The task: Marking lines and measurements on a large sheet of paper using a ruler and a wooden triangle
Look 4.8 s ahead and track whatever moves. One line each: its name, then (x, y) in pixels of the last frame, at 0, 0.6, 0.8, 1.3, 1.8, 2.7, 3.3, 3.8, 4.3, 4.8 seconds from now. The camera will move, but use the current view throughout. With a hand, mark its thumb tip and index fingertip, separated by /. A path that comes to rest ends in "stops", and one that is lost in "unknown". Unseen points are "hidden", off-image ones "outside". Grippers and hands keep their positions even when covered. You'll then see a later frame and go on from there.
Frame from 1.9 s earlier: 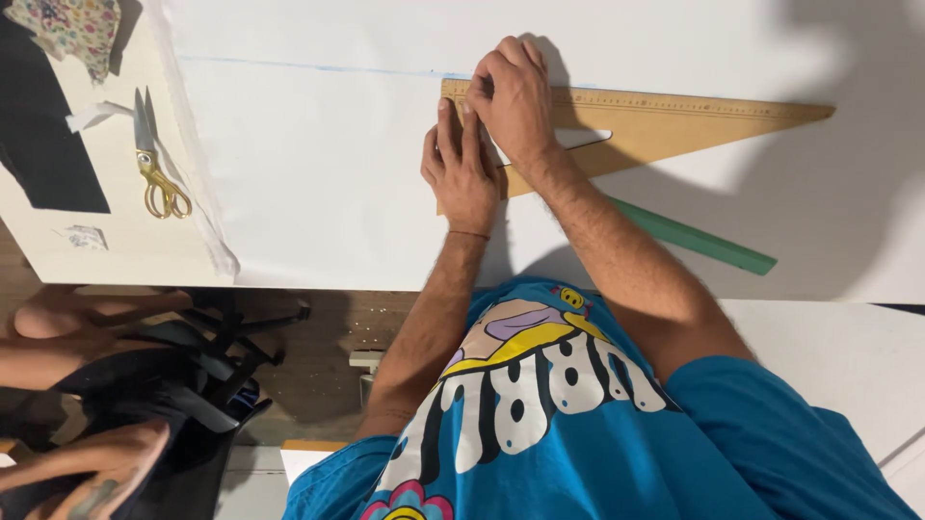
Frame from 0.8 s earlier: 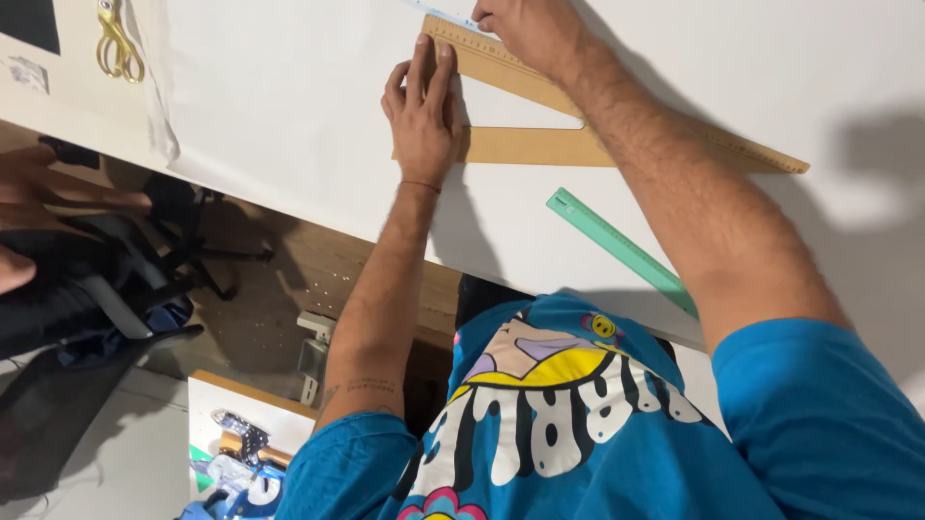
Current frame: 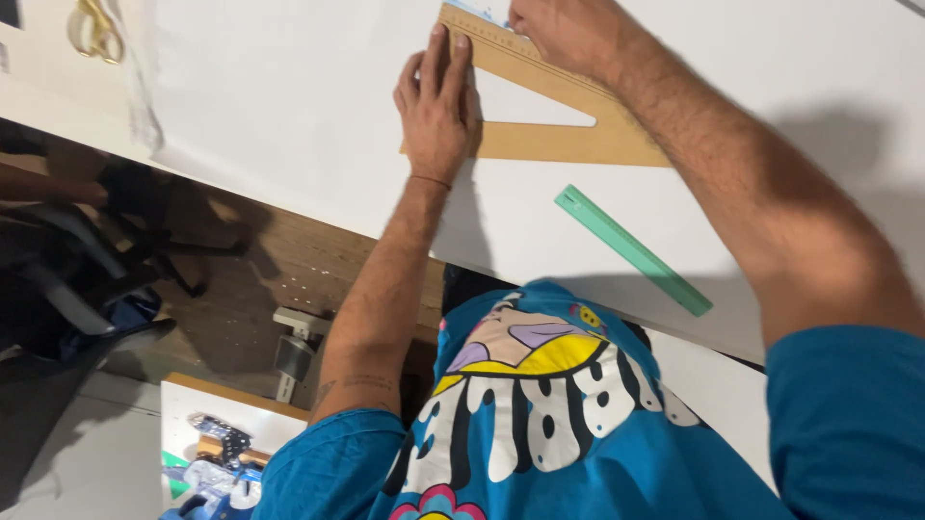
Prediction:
wooden triangle ruler: (603, 121) (602, 122) (603, 113) (604, 121) (607, 121) (744, 167) (837, 214) (830, 210) (842, 210) (844, 209)
left hand: (468, 84)/(461, 39) (467, 83)/(464, 37) (467, 76)/(461, 34) (466, 77)/(461, 38) (467, 81)/(476, 47) (600, 129)/(624, 98) (706, 176)/(734, 151) (693, 177)/(723, 148) (709, 171)/(731, 147) (711, 172)/(740, 149)
right hand: (523, 25)/(530, 38) (506, 10)/(506, 11) (512, 14)/(495, 13) (580, 45)/(563, 51) (754, 114)/(726, 121) (864, 243)/(863, 242) outside outside outside outside

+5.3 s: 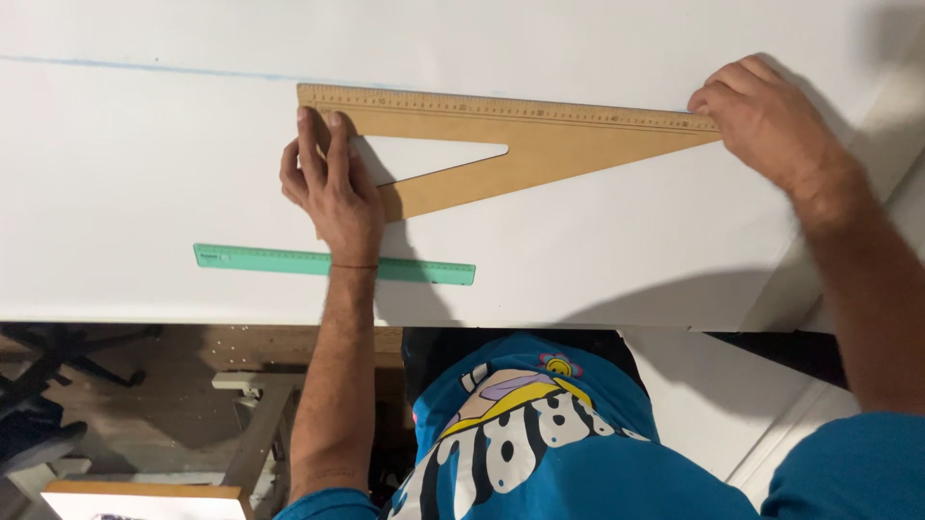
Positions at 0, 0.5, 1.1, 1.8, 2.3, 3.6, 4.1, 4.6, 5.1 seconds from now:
wooden triangle ruler: (517, 143) (515, 145) (511, 155) (513, 153) (516, 151) (701, 159) stops
small blue chalk: hidden hidden (397, 93) (595, 110) hidden hidden hidden hidden hidden
left hand: (342, 153)/(337, 118) (344, 155)/(334, 119) (348, 161)/(341, 127) (345, 160)/(339, 125) (342, 156)/(339, 123) (530, 168)/(538, 135) stops
right hand: (722, 111)/(696, 108) (618, 76)/(612, 81) (408, 73)/(387, 83) (612, 90)/(581, 102) (604, 90)/(585, 104) (850, 187)/(842, 187) (885, 146)/(874, 147) (856, 126)/(841, 126) (863, 129)/(844, 129)

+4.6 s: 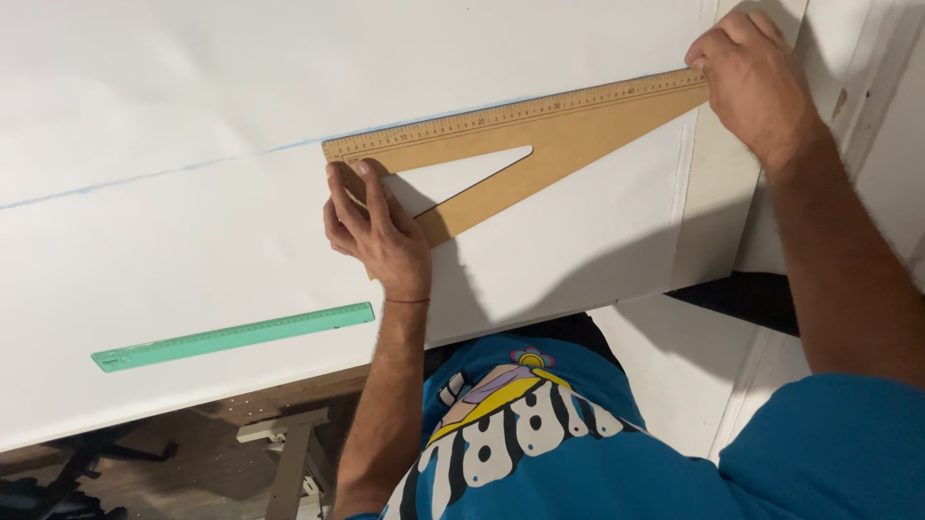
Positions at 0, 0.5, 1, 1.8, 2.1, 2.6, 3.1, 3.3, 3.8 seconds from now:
wooden triangle ruler: (541, 140) (541, 139) (537, 140) (538, 142) (497, 183) (476, 223) outside outside (55, 376)
left hand: (375, 194)/(364, 164) (375, 196)/(365, 164) (374, 198)/(362, 164) (381, 201)/(366, 169) (340, 239)/(311, 219) (360, 303)/(342, 308) outside outside outside
right hand: (710, 57)/(696, 60) (718, 58)/(699, 63) (562, 101)/(542, 96) (753, 83)/(731, 82) (616, 189)/(617, 165) (606, 199)/(603, 181) (199, 519)/(211, 486) (83, 485)/(83, 468) (49, 352)/(52, 338)

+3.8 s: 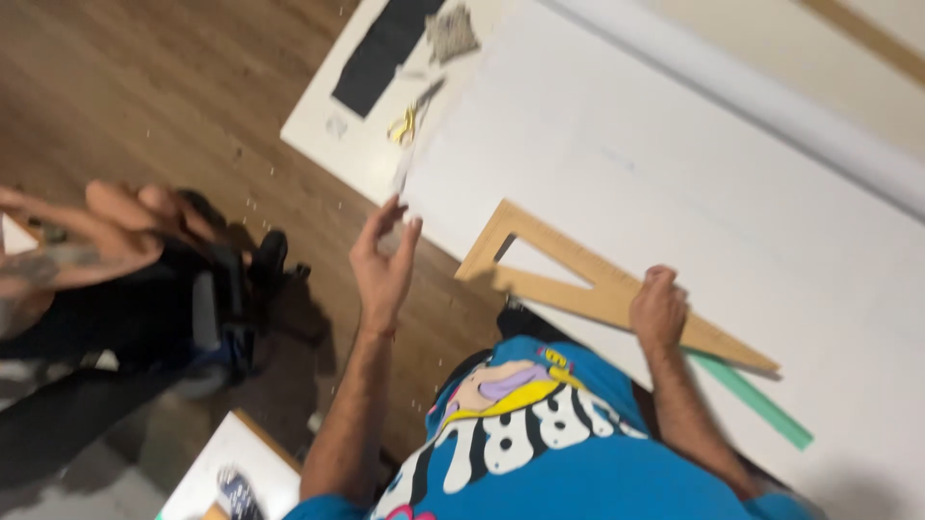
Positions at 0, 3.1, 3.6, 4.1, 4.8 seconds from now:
wooden triangle ruler: (601, 287) (521, 196) stops
left hand: (423, 222)/(400, 196) (447, 248)/(435, 216) (444, 243)/(432, 213) (472, 216)/(456, 160) (475, 210)/(460, 153)

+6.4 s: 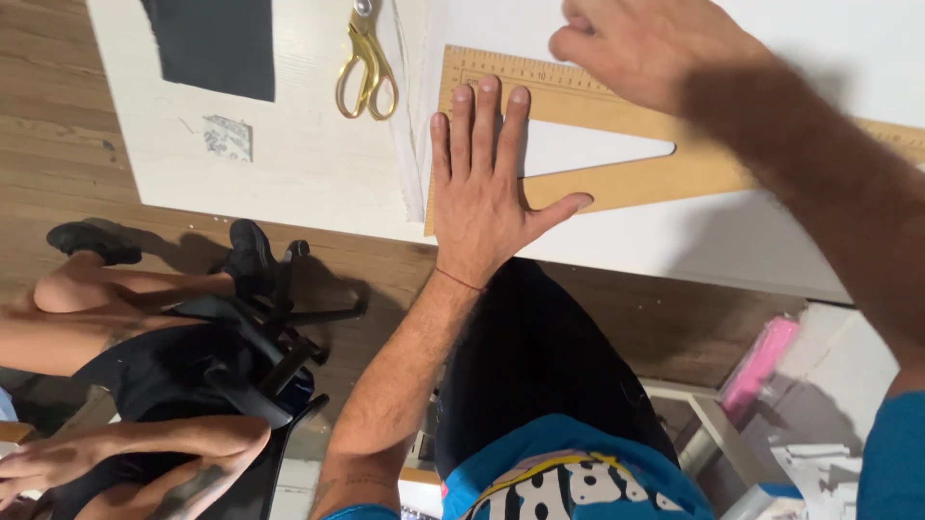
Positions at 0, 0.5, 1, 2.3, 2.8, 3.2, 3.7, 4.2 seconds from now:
wooden triangle ruler: (685, 146) (701, 149) (777, 155) (795, 159) (792, 161) (795, 157) (842, 166) (882, 163)
left hand: (593, 198)/(517, 93) (611, 211)/(540, 106) (694, 212)/(632, 113) (694, 212)/(635, 112) (693, 215)/(632, 114) (696, 211)/(633, 111) (754, 228)/(687, 119) (787, 226)/(735, 122)
right hand: (574, 44)/(586, 55) (742, 183)/(728, 199) (813, 184)/(794, 198) (771, 90)/(674, 59) (727, 79)/(676, 66) unknown

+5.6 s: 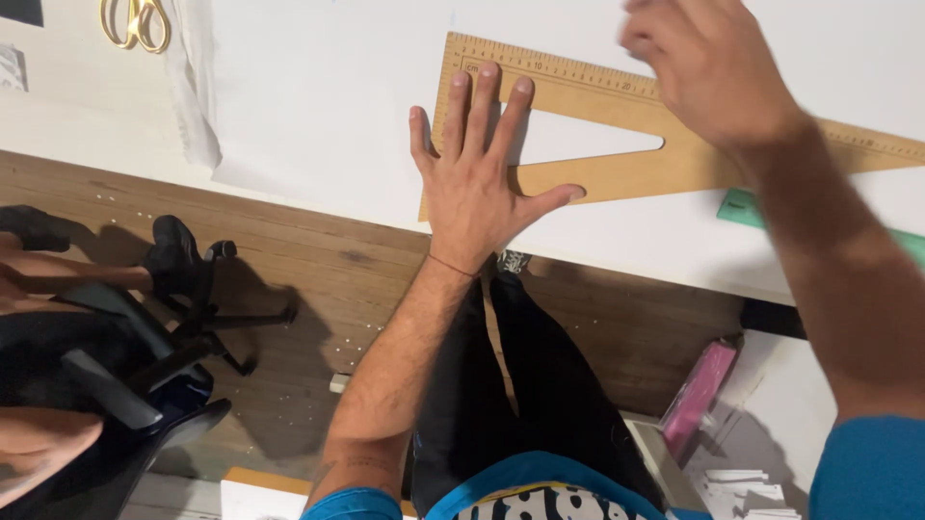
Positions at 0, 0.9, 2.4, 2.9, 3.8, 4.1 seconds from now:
wooden triangle ruler: (673, 140) (667, 141) (786, 173) (770, 152) (799, 151) (799, 156)
green plastic ruler: (899, 244) (899, 244) outside outside outside outside
left hand: (589, 190)/(522, 82) (585, 192)/(518, 85) (689, 223)/(635, 117) (687, 213)/(628, 103) (694, 205)/(639, 98) (693, 205)/(640, 98)
right hand: (632, 36)/(628, 37) (619, 60)/(577, 31) outside (887, 219)/(875, 210) (889, 137)/(890, 185) (682, 67)/(681, 61)

